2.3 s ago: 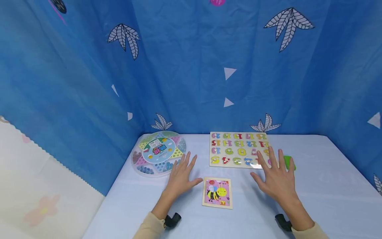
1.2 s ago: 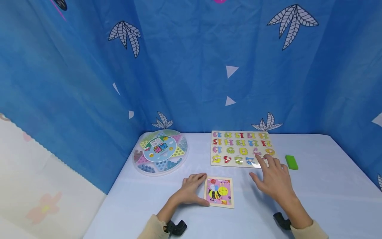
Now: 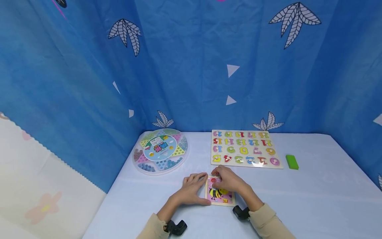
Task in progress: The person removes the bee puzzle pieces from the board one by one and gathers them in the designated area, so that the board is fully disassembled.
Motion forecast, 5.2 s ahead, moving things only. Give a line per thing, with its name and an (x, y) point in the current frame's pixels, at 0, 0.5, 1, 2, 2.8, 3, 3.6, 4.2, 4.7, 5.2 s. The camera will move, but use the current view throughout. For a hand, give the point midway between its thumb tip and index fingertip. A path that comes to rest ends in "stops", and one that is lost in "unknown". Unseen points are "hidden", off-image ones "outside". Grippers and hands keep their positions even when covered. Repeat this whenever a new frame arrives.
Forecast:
pink corner puzzle piece with red balloon: (213, 181) (213, 181) (213, 181) (213, 180) (220, 178) (229, 177) (240, 180) (242, 181) (242, 181) hidden
right hand: (211, 183) (211, 185) (211, 185) (211, 184) (220, 181) (230, 180) (241, 183) (243, 185) (240, 183) (231, 184)

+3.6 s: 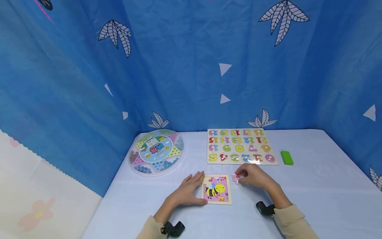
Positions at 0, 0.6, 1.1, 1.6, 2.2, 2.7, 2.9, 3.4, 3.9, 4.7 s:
right hand: (237, 181) (239, 182) (236, 181) (227, 182) (216, 183) stops

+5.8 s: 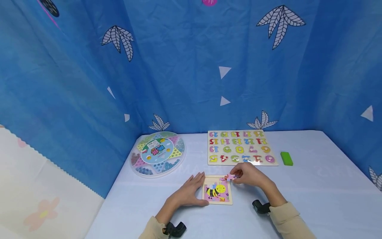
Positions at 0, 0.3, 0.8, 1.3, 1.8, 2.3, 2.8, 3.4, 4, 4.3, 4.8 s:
pink edge puzzle piece with red mark: (230, 177) (239, 177) (247, 178) (250, 180) (251, 179) hidden hidden hidden hidden hidden hidden
right hand: (232, 181) (240, 181) (250, 183) (251, 184) (252, 183) (244, 182) (225, 185) stops

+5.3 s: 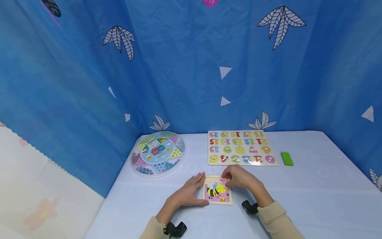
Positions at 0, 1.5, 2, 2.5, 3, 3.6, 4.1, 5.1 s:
pink corner puzzle piece with bee antennae: (225, 181) (247, 178) (258, 180) (263, 181) (263, 181) hidden hidden (262, 181)
right hand: (223, 185) (248, 182) (259, 183) (264, 184) (264, 184) (253, 180) (234, 181) (211, 189)

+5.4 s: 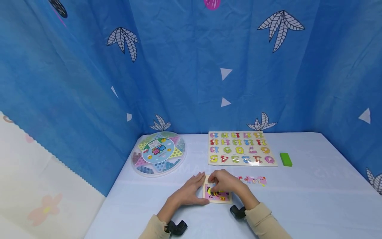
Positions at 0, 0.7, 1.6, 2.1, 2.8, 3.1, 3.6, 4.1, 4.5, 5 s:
puzzle piece with striped bee tail: (209, 189) (210, 188) (210, 186) (210, 187) (212, 185) (216, 184) (228, 184) (235, 187) (241, 189) (241, 190)
right hand: (209, 189) (209, 192) (207, 192) (207, 191) (209, 190) (213, 188) (225, 188) (235, 192) (240, 194) (240, 195)

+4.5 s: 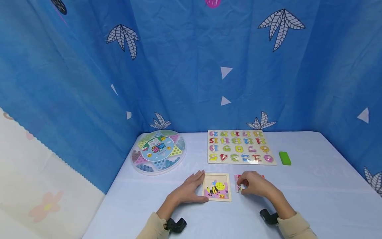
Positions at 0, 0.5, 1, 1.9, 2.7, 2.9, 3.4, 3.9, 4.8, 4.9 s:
right hand: (240, 192) (239, 194) (239, 194) (227, 190) (215, 188) stops

